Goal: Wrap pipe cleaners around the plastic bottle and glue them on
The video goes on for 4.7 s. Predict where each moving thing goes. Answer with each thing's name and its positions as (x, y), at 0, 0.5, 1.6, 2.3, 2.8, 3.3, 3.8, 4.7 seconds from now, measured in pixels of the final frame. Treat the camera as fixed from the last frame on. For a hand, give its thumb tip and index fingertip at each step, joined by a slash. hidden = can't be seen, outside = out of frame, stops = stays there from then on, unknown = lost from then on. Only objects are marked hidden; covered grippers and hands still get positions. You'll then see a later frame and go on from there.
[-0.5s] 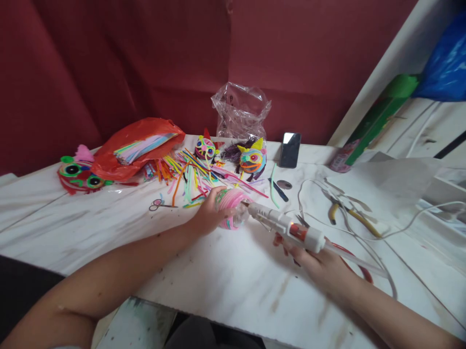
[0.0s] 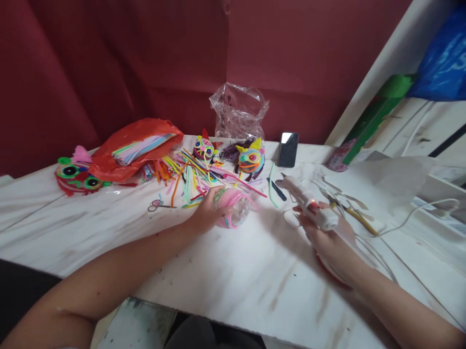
left hand: (233, 207)/(226, 189) (229, 203)/(223, 188) (232, 208)/(228, 189) (234, 211)/(228, 189) (234, 211)/(228, 188) (233, 210)/(228, 189) (234, 210)/(227, 189) (237, 220)/(231, 188)
right hand: (300, 215)/(298, 212) (307, 217)/(320, 224) (251, 219)/(237, 208) (250, 219)/(237, 208) (249, 219)/(237, 207) (252, 217)/(237, 205) (253, 218)/(238, 204) (251, 210)/(252, 212)

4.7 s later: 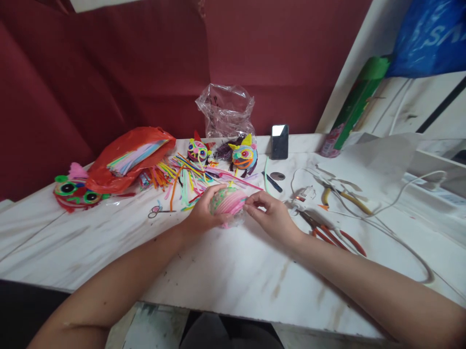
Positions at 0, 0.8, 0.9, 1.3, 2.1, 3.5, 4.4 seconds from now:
right hand: (247, 206)/(247, 207) (247, 210)/(250, 212) (247, 209)/(250, 212) (245, 215)/(251, 219) (246, 210)/(249, 214) stops

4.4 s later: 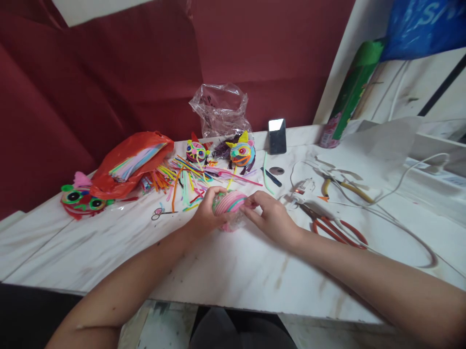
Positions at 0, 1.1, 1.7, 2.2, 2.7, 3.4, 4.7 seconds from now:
left hand: (234, 214)/(225, 193) (237, 215)/(226, 194) (234, 212)/(223, 191) (237, 213)/(224, 192) (235, 213)/(224, 193) (234, 211)/(225, 191) (226, 199)/(217, 186)
right hand: (245, 207)/(248, 211) (246, 208)/(246, 212) (246, 207)/(246, 212) (243, 209)/(243, 213) (244, 205)/(244, 211) (245, 207)/(240, 203) (400, 162)/(385, 160)

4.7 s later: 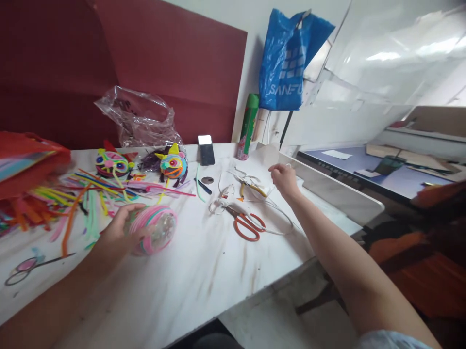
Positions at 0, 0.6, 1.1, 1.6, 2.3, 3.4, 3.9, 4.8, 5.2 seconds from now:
yellow-handled pliers: (250, 187) (250, 187) (250, 187) (249, 187) (248, 152) (176, 246) (151, 237) (156, 237) (157, 238)
right hand: (273, 172)/(268, 171) (237, 198)/(239, 195) (249, 182)/(249, 179) (248, 187)/(250, 183) (258, 159)/(257, 158) (210, 243)/(200, 234) (188, 234)/(178, 227) (187, 237)/(176, 232) (187, 238)/(182, 242)

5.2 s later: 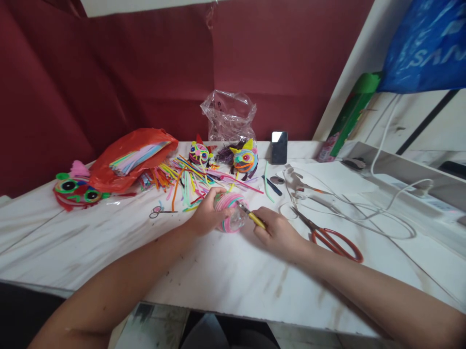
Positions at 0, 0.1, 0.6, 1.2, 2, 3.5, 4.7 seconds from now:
yellow-handled pliers: (253, 216) (253, 216) (308, 180) (347, 195) (348, 205) stops
right hand: (259, 227)/(254, 228) (259, 228)/(255, 229) (310, 192)/(304, 189) (345, 196)/(348, 193) (245, 216)/(233, 207) (246, 216)/(235, 204) (336, 187)/(328, 193)

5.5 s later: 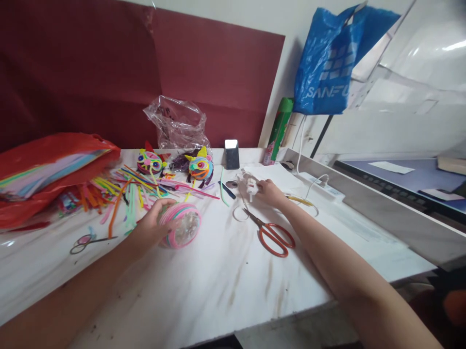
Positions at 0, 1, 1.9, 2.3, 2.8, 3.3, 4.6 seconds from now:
white hot glue gun: (249, 184) (226, 214) (225, 217) (225, 217) (225, 217) (224, 218) (229, 208)
right hand: (257, 194)/(256, 188) (228, 224)/(226, 233) (227, 228)/(225, 232) (228, 229)/(227, 233) (228, 229)/(228, 233) (227, 230)/(229, 234) (226, 219)/(225, 221)

